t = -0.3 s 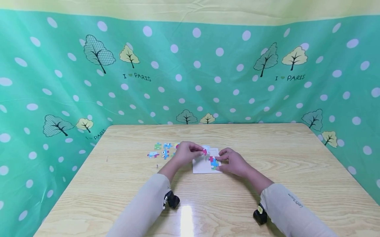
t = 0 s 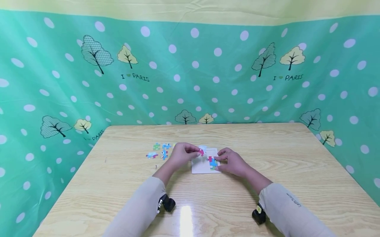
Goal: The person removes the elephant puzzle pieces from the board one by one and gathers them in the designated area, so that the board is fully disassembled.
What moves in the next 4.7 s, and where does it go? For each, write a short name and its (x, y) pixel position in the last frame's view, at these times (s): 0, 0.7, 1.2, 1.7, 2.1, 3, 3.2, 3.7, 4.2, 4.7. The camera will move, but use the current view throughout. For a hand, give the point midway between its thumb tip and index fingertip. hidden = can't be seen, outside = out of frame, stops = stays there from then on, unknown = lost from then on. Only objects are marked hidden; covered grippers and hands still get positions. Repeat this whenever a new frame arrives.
pink and white puzzle piece: (202, 151) (194, 152) (188, 153) (180, 153) (174, 155) (154, 158) (152, 161) (149, 165) stops
left hand: (198, 154) (190, 155) (183, 156) (175, 156) (168, 158) (149, 163) (146, 165) stops

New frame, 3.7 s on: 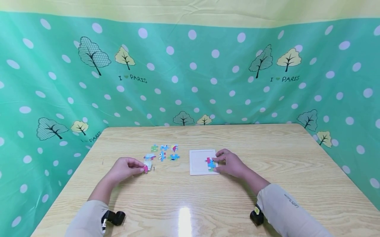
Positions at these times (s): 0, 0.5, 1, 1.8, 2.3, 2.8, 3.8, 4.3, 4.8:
left hand: (141, 170) (142, 170) (142, 169) (154, 165) (166, 162) (176, 159) (202, 154) (204, 157) (206, 163)

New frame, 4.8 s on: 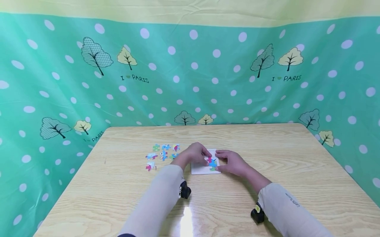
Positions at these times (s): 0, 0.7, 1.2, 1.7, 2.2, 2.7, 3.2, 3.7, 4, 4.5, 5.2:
pink and blue puzzle piece: (212, 160) (212, 159) (212, 159) (212, 159) (210, 158) (206, 157) (201, 157) (195, 159) (191, 160) (182, 159) (169, 159)
left hand: (208, 162) (207, 161) (208, 161) (208, 160) (206, 159) (202, 157) (196, 157) (191, 159) (186, 161) (178, 160) (165, 160)

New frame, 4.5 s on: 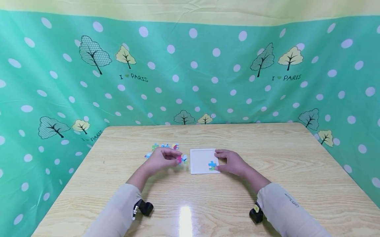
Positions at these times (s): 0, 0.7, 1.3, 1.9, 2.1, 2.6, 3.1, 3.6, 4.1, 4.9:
pink and blue puzzle piece: (182, 159) (169, 159) (164, 162) stops
left hand: (178, 160) (164, 160) (159, 165) (158, 166) (159, 164) (167, 159) (180, 158) (188, 158) (200, 161) (211, 166)

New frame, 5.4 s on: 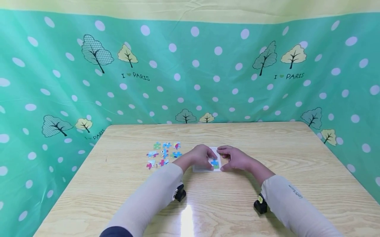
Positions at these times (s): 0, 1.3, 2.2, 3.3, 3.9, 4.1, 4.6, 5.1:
blue and green puzzle piece: (215, 164) (215, 163) (211, 163) (197, 159) (186, 158) (183, 158) (179, 160) (179, 163)
left hand: (213, 166) (212, 165) (209, 161) (194, 158) (183, 156) (179, 156) (176, 160) (176, 163)

